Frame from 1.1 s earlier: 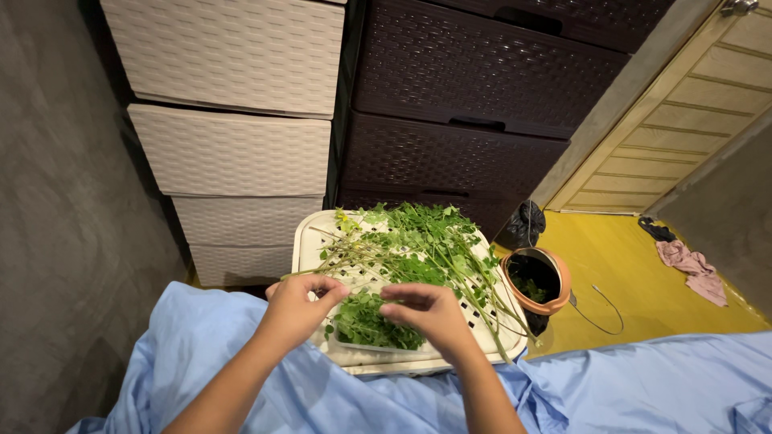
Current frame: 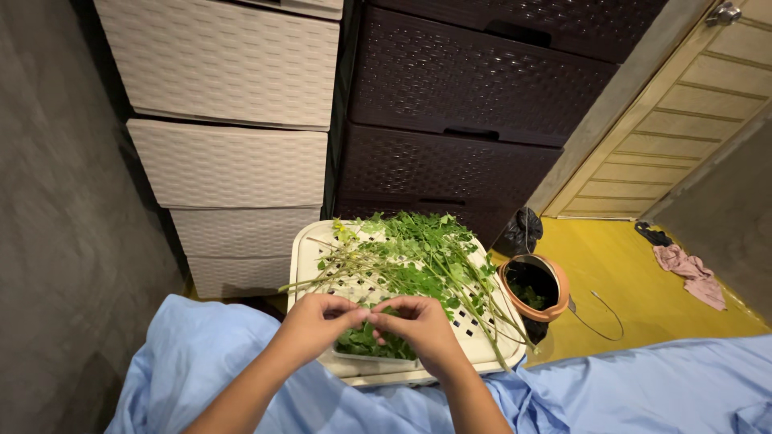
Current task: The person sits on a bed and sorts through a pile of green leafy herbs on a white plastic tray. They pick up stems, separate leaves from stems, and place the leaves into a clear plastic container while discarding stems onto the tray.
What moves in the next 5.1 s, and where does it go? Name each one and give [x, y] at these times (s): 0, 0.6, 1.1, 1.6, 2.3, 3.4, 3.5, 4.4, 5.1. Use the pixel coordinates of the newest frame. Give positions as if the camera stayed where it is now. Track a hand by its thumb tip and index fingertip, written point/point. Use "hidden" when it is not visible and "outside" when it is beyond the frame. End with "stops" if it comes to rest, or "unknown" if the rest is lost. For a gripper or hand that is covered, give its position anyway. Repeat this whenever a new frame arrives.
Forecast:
small thin herb sprig: [369, 313] [368, 309] [368, 312] [361, 306] [344, 294] [358, 298] [353, 292] [348, 257] hidden
leafy branching herb sprig: [416, 282] [416, 282] [416, 282] [416, 282] [416, 282] [416, 282] [416, 282] [421, 278] [435, 269]
left hand: [363, 311]/[361, 315] [363, 314]/[354, 322] [359, 314]/[351, 322] [347, 306]/[336, 317] [327, 296]/[320, 306] [347, 296]/[341, 306] [343, 291]/[336, 303] [339, 264]/[336, 250] [349, 275]/[343, 246]
right hand: [376, 320]/[373, 315] [378, 318]/[376, 314] [389, 323]/[386, 317] [398, 316]/[393, 313] [412, 317]/[408, 307] [384, 317]/[385, 311] [391, 316]/[390, 305] [434, 296]/[436, 292] [533, 253]/[533, 253]

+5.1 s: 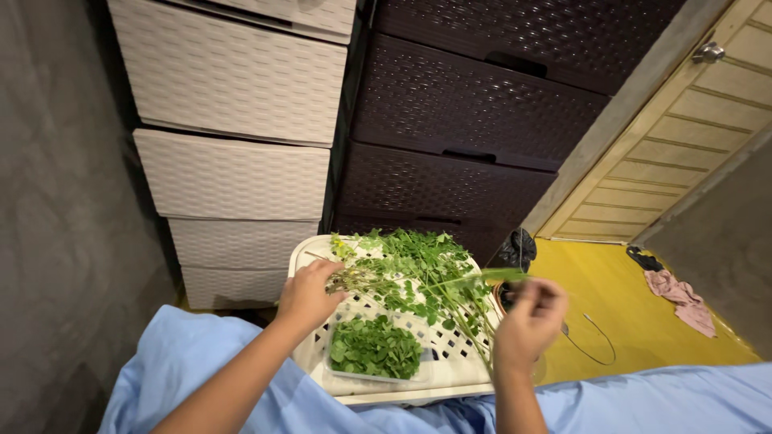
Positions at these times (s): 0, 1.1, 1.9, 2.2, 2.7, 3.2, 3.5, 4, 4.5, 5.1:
leafy branching herb sprig: [432, 293] [384, 307] [378, 356] [373, 348] [379, 359] [378, 365] [377, 365] [374, 364] [375, 354] [375, 354]
left hand: [346, 294]/[341, 264] [354, 315]/[362, 317] [361, 347]/[358, 342] [362, 352]/[355, 347] [356, 354]/[353, 347] [359, 357]/[354, 351] [357, 358]/[351, 354] [360, 357]/[358, 350] [356, 350]/[352, 345] [350, 343]/[347, 339]
right hand: [529, 281]/[530, 281] [422, 323]/[420, 315] [372, 345]/[371, 338] [375, 349]/[374, 345] [391, 321]/[380, 323] [382, 343]/[378, 331] [392, 331]/[383, 320] [382, 346]/[379, 325] [388, 332]/[383, 325] [394, 329]/[389, 332]

